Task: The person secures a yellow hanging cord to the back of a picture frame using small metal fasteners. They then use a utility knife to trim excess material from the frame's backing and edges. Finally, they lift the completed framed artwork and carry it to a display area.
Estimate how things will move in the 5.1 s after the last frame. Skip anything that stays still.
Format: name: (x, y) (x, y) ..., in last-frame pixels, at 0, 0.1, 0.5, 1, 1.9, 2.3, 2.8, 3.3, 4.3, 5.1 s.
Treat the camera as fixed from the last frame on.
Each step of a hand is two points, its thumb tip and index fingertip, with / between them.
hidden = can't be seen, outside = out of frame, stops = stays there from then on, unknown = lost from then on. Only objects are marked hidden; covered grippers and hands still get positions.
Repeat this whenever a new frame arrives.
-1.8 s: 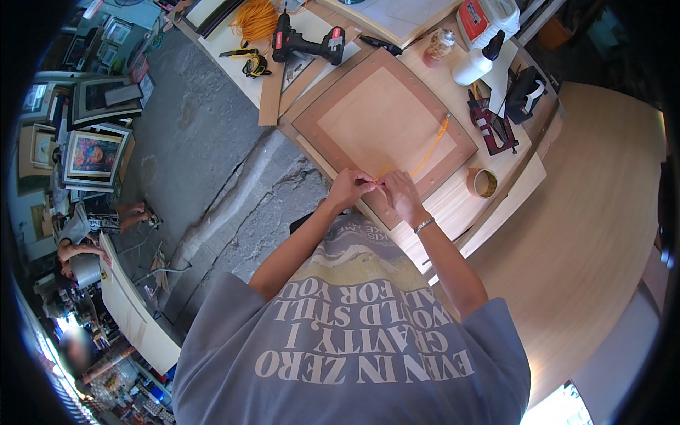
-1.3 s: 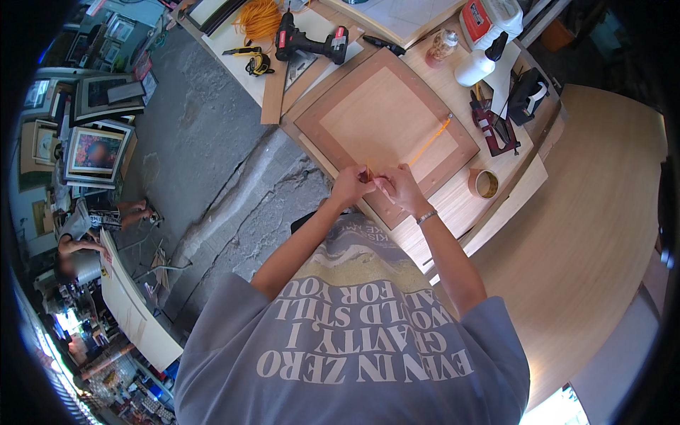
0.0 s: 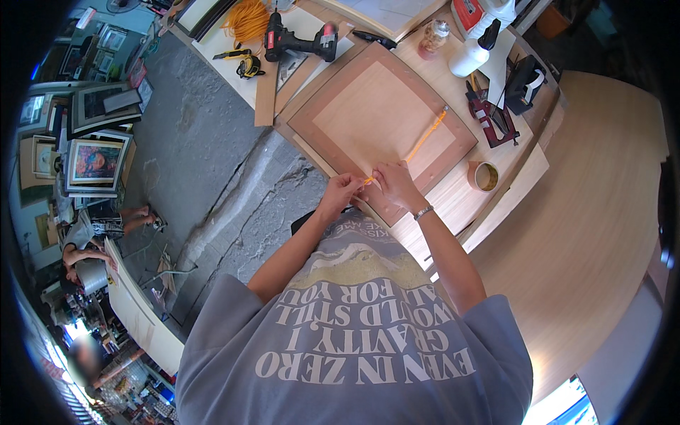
picture frame with brown backing: (381, 123) (381, 123) (381, 123) (381, 123) (381, 123) (381, 123) (381, 123) (381, 123) (386, 131) (383, 138)
yellow hanging cord: (412, 153) (412, 153) (418, 142) (425, 154) (419, 147) (418, 149) (418, 150) (421, 142) (428, 149) (407, 198)
left hand: (362, 179)/(361, 188) (363, 180)/(361, 186) (380, 183)/(375, 186) (381, 180)/(382, 176) (383, 169)/(376, 169) (380, 168)/(374, 167) (378, 172)/(377, 176) (383, 175)/(380, 173) (430, 184)/(413, 156) (400, 224)/(388, 196)
right hand: (375, 173)/(377, 176) (375, 174)/(377, 175) (385, 173)/(390, 172) (391, 174)/(392, 170) (385, 169)/(385, 170) (385, 166)/(386, 170) (385, 167)/(385, 171) (388, 169)/(391, 168) (416, 205)/(417, 207) (367, 230)/(372, 224)

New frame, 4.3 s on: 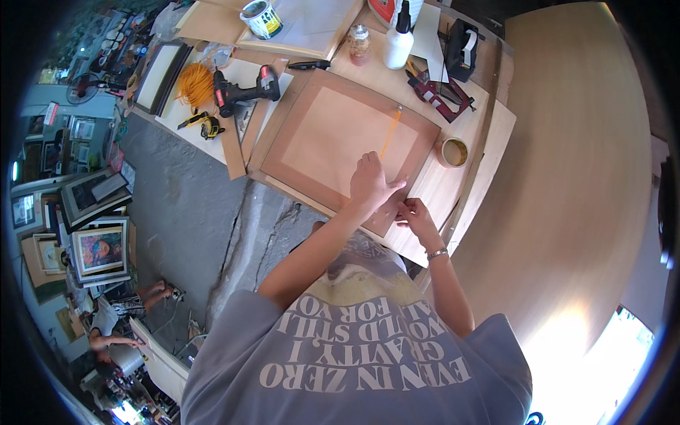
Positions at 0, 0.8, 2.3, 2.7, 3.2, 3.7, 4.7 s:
picture frame with brown backing: (348, 147) (345, 154) (358, 161) stops
yellow hanging cord: (385, 149) (372, 202) (334, 209) (329, 208) (348, 195) stops
left hand: (403, 180)/(378, 161) (381, 227)/(362, 205) (324, 228)/(335, 208) (321, 232)/(331, 211) (368, 182)/(366, 162) (413, 133)/(410, 117) (391, 137)/(396, 125)
right hand: (400, 205)/(402, 206) (359, 243)/(363, 236) (310, 240)/(310, 243) (422, 194)/(415, 196) (423, 136)/(435, 130) (425, 136)/(432, 133) (479, 81)/(478, 85)

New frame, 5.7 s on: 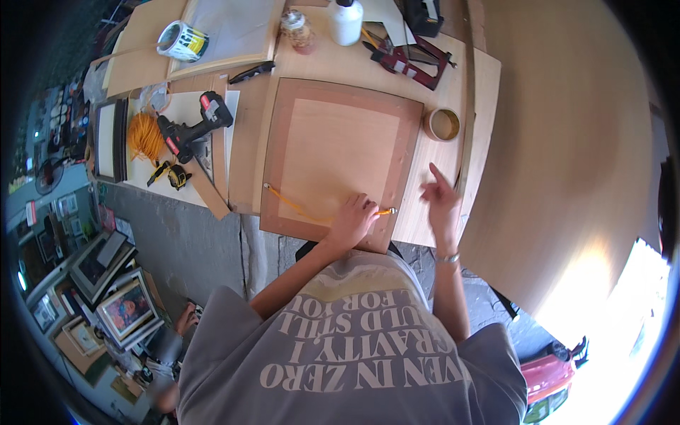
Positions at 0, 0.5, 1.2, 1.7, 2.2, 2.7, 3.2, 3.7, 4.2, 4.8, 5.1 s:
small piece of white tape: hidden hidden hidden hidden hidden hidden hidden hidden hidden (456, 37) (443, 86)
left hand: (376, 216)/(374, 208) (365, 217)/(371, 199) (364, 211)/(366, 210) (364, 209)/(362, 209) (365, 213)/(360, 214) (367, 214)/(362, 214) (368, 208)/(358, 211) (374, 215)/(365, 219) (375, 214)/(369, 216) (377, 214)/(370, 216) (379, 220)/(372, 219)
right hand: (426, 185)/(426, 176) (377, 213)/(374, 217) (371, 215)/(372, 216) (370, 217)/(371, 220) (375, 212)/(369, 210) (379, 216)/(371, 216) (375, 209)/(367, 213) (463, 112)/(454, 114) (434, 9)/(429, 10) (450, 42)/(448, 39) (442, 95)/(438, 86)

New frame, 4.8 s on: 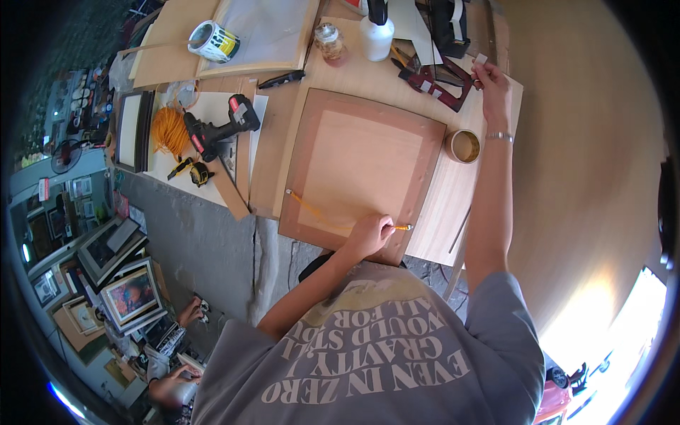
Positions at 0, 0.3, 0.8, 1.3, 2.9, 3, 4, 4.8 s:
yellow hanging cord: (342, 227) (340, 223) (351, 222) (348, 217) (362, 222) (362, 222) (364, 221) (371, 224)
small piece of white tape: (481, 60) (467, 110) (386, 164) (324, 207) hidden hidden hidden hidden
left hand: (393, 228)/(387, 230) (395, 234)/(388, 233) (310, 208)/(317, 197) (318, 207)/(327, 205) (323, 208)/(324, 203) (323, 207)/(324, 203) (318, 213)/(316, 207) (327, 207)/(324, 202)
right hand: (475, 64)/(474, 61) (466, 119)/(462, 109) (324, 220)/(325, 222) (324, 210)/(328, 214) (326, 214)/(327, 214) (327, 215)/(327, 215) (329, 207)/(332, 208) (336, 198)/(339, 206)

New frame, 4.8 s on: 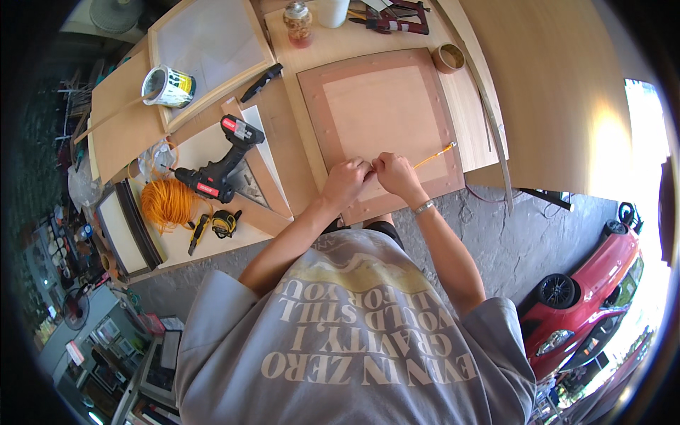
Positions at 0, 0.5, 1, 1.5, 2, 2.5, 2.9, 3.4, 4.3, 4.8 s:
picture frame with brown backing: (382, 127) (382, 127) (382, 127) (378, 136) (392, 112) (401, 135) stops
yellow hanging cord: (419, 164) (401, 169) (365, 150) stops
brown tape roll: (447, 58) (447, 58) (446, 58) (456, 45) stops
left hand: (373, 173)/(366, 171) (371, 175)/(362, 169) (368, 157)/(357, 151) (408, 209)/(403, 210) (387, 197)/(373, 191) (335, 162)/(323, 160) (324, 113)/(315, 117) (320, 97)/(311, 95) (333, 116)/(319, 106) (333, 115)/(320, 105)
right hand: (375, 161)/(380, 167) (456, 157)/(457, 158) (446, 73)/(449, 67) (377, 74)/(378, 56) (445, 39)/(451, 42) (470, 140)/(470, 148) (465, 141)/(471, 145) (463, 143)/(469, 147) (327, 87)/(323, 84) (330, 89)/(326, 90)

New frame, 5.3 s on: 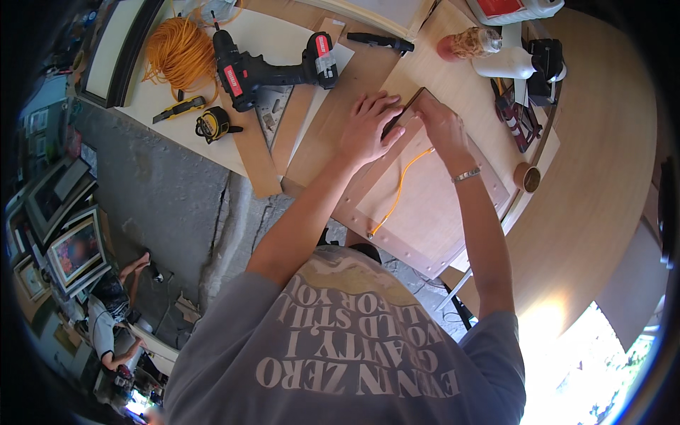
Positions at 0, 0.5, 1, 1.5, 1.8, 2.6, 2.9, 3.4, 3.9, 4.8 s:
picture frame with brown backing: (423, 191) (430, 187) (430, 187) (430, 187) (430, 187) (421, 195) (418, 204) stops
yellow and black utility knife: (180, 108) (180, 108) (192, 104) (181, 119) (331, 243) (435, 275) (435, 275) (433, 276) (430, 279) (424, 284)
left hand: (402, 129)/(401, 110) (186, 139)/(174, 126) (189, 118)/(182, 98) (180, 131)/(170, 116) (312, 242)/(330, 241) (400, 259)/(396, 260) (405, 257)/(402, 261) stops
right hand: (423, 111)/(423, 107) (390, 166)/(399, 140) (352, 207)/(357, 186) (333, 229)/(339, 215) (388, 238)/(354, 222) (426, 278)/(430, 275) (426, 278)/(431, 273) (423, 280)/(432, 272) (421, 281)/(431, 272) (415, 287)/(424, 277)

